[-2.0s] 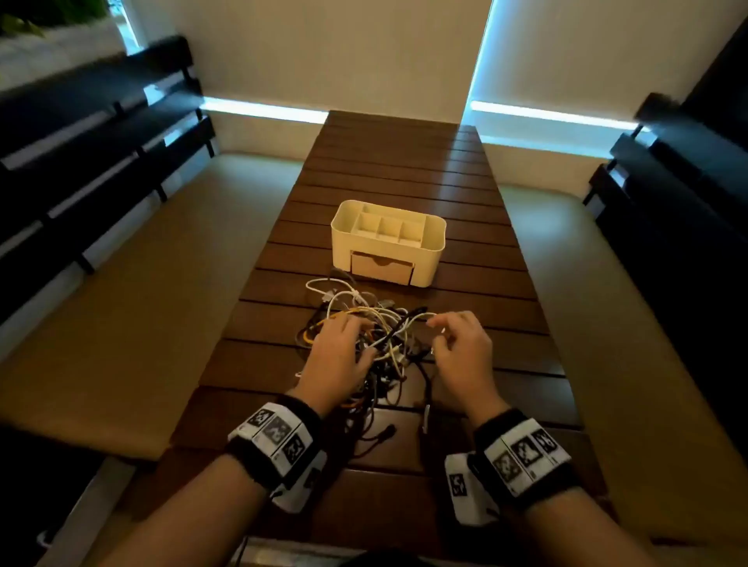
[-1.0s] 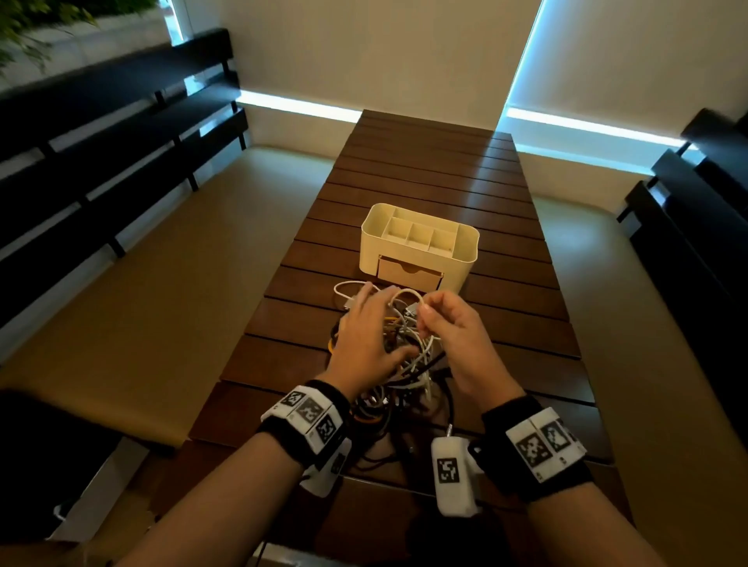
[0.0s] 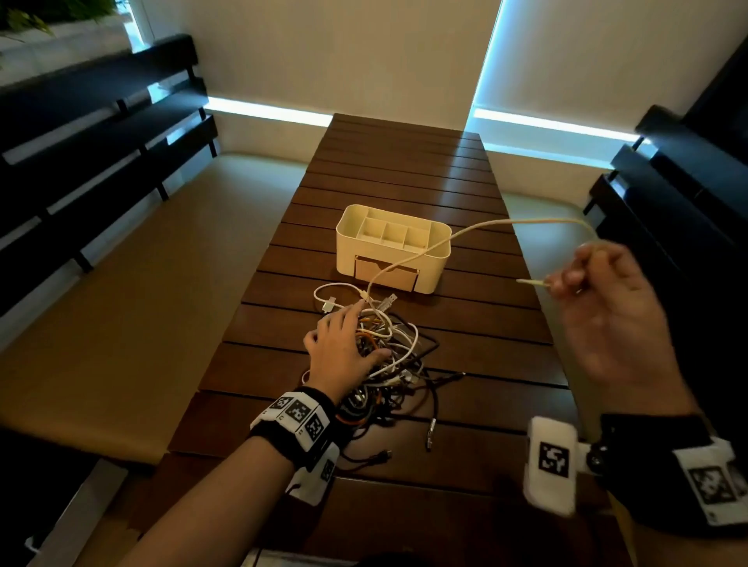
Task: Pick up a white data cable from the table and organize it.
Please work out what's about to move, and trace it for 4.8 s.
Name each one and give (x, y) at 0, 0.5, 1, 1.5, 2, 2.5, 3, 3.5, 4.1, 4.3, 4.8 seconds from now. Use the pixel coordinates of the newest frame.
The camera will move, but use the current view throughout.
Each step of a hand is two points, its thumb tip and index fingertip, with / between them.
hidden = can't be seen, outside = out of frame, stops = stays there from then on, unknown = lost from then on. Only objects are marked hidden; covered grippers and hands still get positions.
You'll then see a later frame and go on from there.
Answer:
cream-white USB cable: (467, 230) (461, 270) (390, 269) (456, 215) (533, 169) (401, 306) (406, 341) (414, 350) (483, 310) (529, 275) (489, 319)
left hand: (390, 344)/(362, 296) (379, 318)/(388, 307) (388, 301)/(390, 280) (386, 344)/(374, 337) (376, 346)/(360, 357) (375, 353)/(386, 308) (398, 372)/(396, 323) (409, 361)/(398, 312) (420, 384)/(404, 325) (423, 380)/(406, 321) (436, 277)/(466, 278)
right hand: (594, 253)/(582, 253) (538, 292)/(529, 297) (383, 297)/(384, 295) (470, 154)/(479, 163) (609, 53)/(612, 67) (389, 317)/(395, 303) (415, 348)/(421, 332) (410, 356)/(413, 355) (463, 284)/(451, 297) (504, 226)/(494, 247) (453, 324)/(432, 326)

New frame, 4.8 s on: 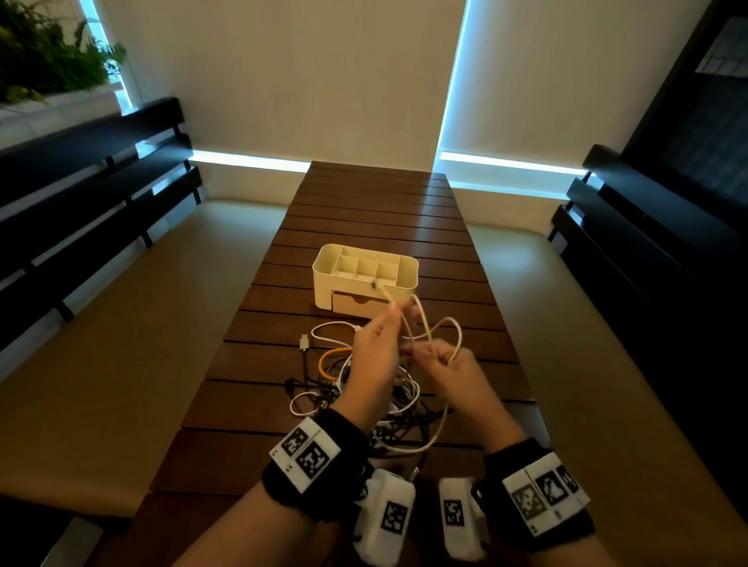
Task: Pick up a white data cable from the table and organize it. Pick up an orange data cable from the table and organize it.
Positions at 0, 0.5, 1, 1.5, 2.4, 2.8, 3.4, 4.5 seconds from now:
cream-white USB cable: (442, 339) (382, 443) (323, 439) (359, 474) (351, 487) (368, 464) (390, 448) (387, 445)
thin white data cable: (330, 324) (330, 324) (330, 324) (330, 324) (330, 324) (330, 324) (396, 358) (391, 346)
left hand: (393, 305)/(420, 304) (228, 262)/(248, 269) (193, 269)/(213, 250) (275, 268)/(293, 265) (365, 379)/(357, 367) (397, 383)/(382, 369) (383, 324)/(398, 330) (380, 308)/(396, 320)
right hand: (412, 346)/(395, 349) (497, 472)/(516, 496) (452, 495)/(463, 505) (320, 513)/(327, 509) (382, 385)/(388, 397) (396, 370)/(392, 387) (413, 314)/(405, 312) (392, 379)/(383, 365)

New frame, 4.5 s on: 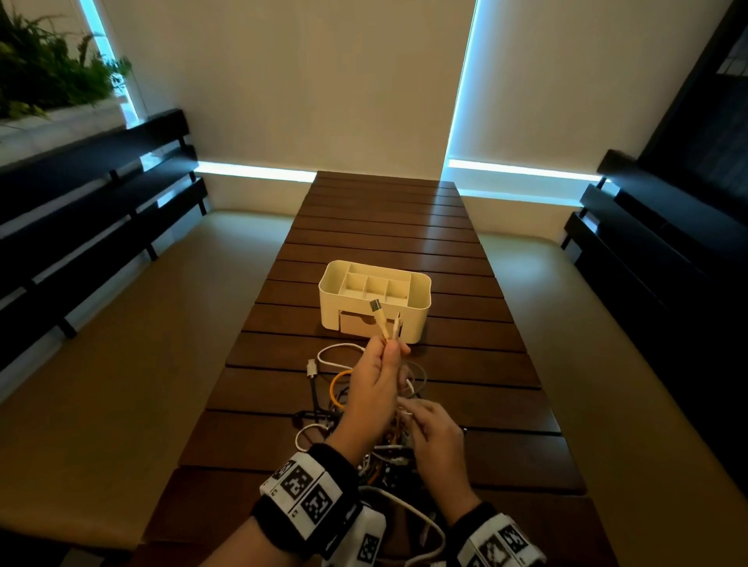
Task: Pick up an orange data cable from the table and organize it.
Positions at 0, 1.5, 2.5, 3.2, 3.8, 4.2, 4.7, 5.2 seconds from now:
cream-white USB cable: (403, 503) (411, 488) (404, 507) (414, 497) (292, 428) (402, 367) (381, 325) (384, 301)
thin white data cable: (404, 380) (398, 380) (400, 375) (384, 355) (419, 368) (428, 372) (391, 376) (387, 354)
tangled bunch of cables: (383, 427) (383, 427) (383, 427) (383, 427) (383, 446) (379, 442) (379, 437) (378, 420)
left hand: (393, 340)/(411, 354) (358, 320)/(376, 321) (388, 332)/(416, 358) (319, 230)/(348, 272) (433, 410)/(410, 393) (412, 370)/(413, 396) (387, 335)/(393, 365) (387, 311)/(389, 344)
right hand: (405, 414)/(395, 398) (413, 411)/(402, 415) (398, 420)/(386, 428) (380, 397)/(373, 399) (410, 391)/(398, 380) (398, 385)/(398, 376) (378, 387)/(392, 384) (402, 362)/(409, 351)

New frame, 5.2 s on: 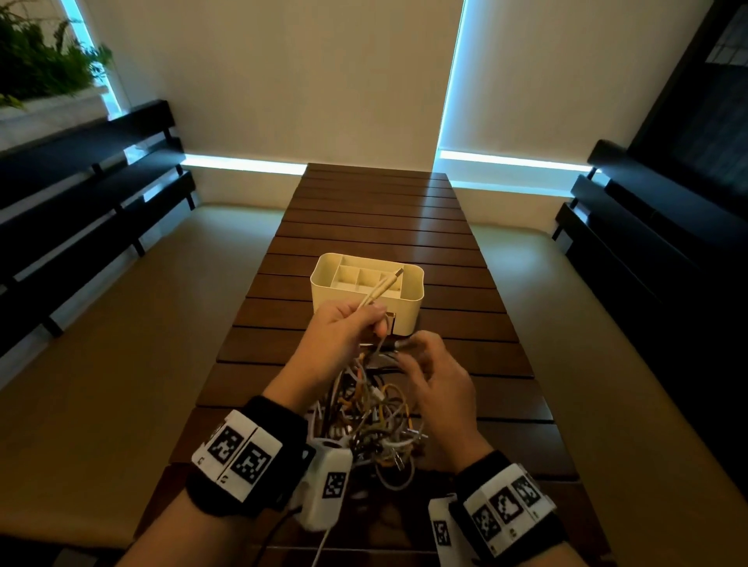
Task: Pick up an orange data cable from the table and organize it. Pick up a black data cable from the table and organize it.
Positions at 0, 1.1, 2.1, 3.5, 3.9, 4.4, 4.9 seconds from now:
cream-white USB cable: (376, 291) (314, 518) (271, 456) (388, 367) (377, 350) (307, 442) (291, 441)
thin white data cable: (380, 345) (409, 319) (421, 337) (481, 399) (481, 318) (537, 389) (500, 371)
tangled bunch of cables: (372, 412) (374, 407) (392, 424) (385, 438) (377, 436) (397, 413) (402, 395)
left hand: (379, 302)/(382, 335) (367, 293)/(375, 314) (392, 392)/(390, 389) (407, 372)/(408, 381) (395, 353)/(394, 360) (417, 413)/(414, 390) (412, 398)/(396, 385)
right hand: (395, 353)/(402, 342) (404, 347)/(399, 357) (451, 291)/(433, 309) (384, 392)/(370, 393) (368, 402)/(365, 391) (407, 378)/(404, 389) (451, 352)/(438, 368)

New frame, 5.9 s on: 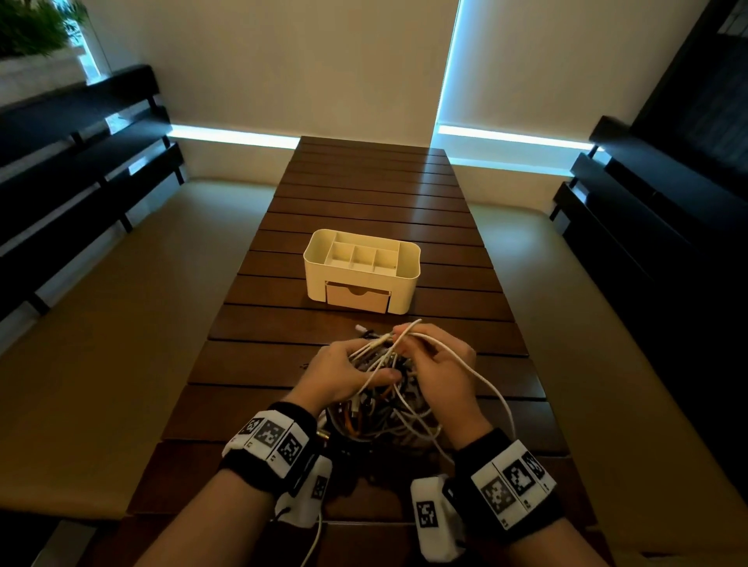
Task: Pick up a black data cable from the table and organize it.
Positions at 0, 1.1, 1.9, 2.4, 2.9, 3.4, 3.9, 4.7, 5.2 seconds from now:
cream-white USB cable: (318, 532) (318, 539) (330, 538) (325, 532) (333, 543) (333, 546) (302, 530) (293, 532) (314, 561)
thin white data cable: (470, 369) (447, 323) (422, 318) (389, 305) (414, 338) (421, 341) (450, 323) (404, 329) (396, 310)
tangled bunch of cables: (383, 403) (381, 399) (388, 426) (385, 402) (408, 410) (423, 418) (374, 402) (360, 414) (360, 414)
left hand: (401, 371)/(391, 353) (392, 335)/(394, 323) (389, 382)/(382, 377) (347, 341)/(349, 347) (406, 348)/(388, 372) (426, 372)/(428, 344) (338, 353)/(329, 366) (343, 314)/(353, 291) (393, 273)/(402, 331)
right hand: (404, 335)/(393, 329) (401, 335)/(394, 332) (407, 323)/(398, 317) (417, 349)/(419, 347) (454, 375)/(454, 371) (439, 384)/(437, 383) (544, 344)/(549, 345) (453, 402)/(451, 391) (375, 335)/(373, 296)

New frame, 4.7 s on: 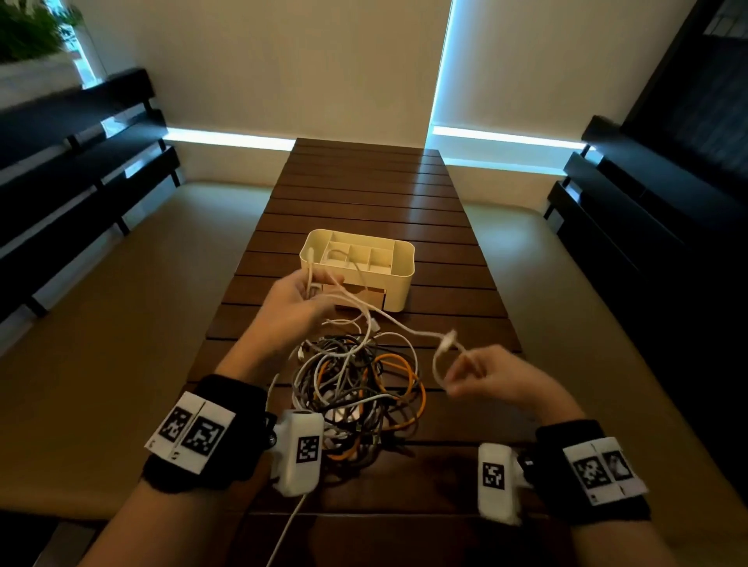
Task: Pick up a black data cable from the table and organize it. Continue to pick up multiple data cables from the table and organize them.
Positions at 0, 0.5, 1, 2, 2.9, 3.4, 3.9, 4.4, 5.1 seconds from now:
cream-white USB cable: (291, 519) (310, 542) (322, 365) (361, 520) (377, 504) (383, 508) (372, 508) (380, 497) (298, 538)
thin white data cable: (397, 324) (387, 304) (334, 374) (369, 450) (386, 438) (393, 439) (395, 424) (384, 448) (381, 440)
gray data cable: hidden hidden (335, 348) (344, 351) (396, 327) (386, 411) (419, 341) (344, 327) (383, 333)
left hand: (337, 310)/(347, 287) (384, 268)/(394, 324) (140, 237)/(178, 262) (347, 385)/(344, 379) (349, 320)/(370, 347) (374, 351)/(384, 367) (304, 309)/(333, 327) (341, 295)/(369, 326) (351, 337)/(346, 343)
right hand: (446, 394)/(443, 384) (367, 328)/(366, 291) (439, 436)/(443, 447) (353, 329)/(346, 330) (429, 330)/(423, 323) (429, 408)/(410, 409) (420, 334)/(402, 331) (338, 364)/(329, 345) (399, 291)/(389, 320)

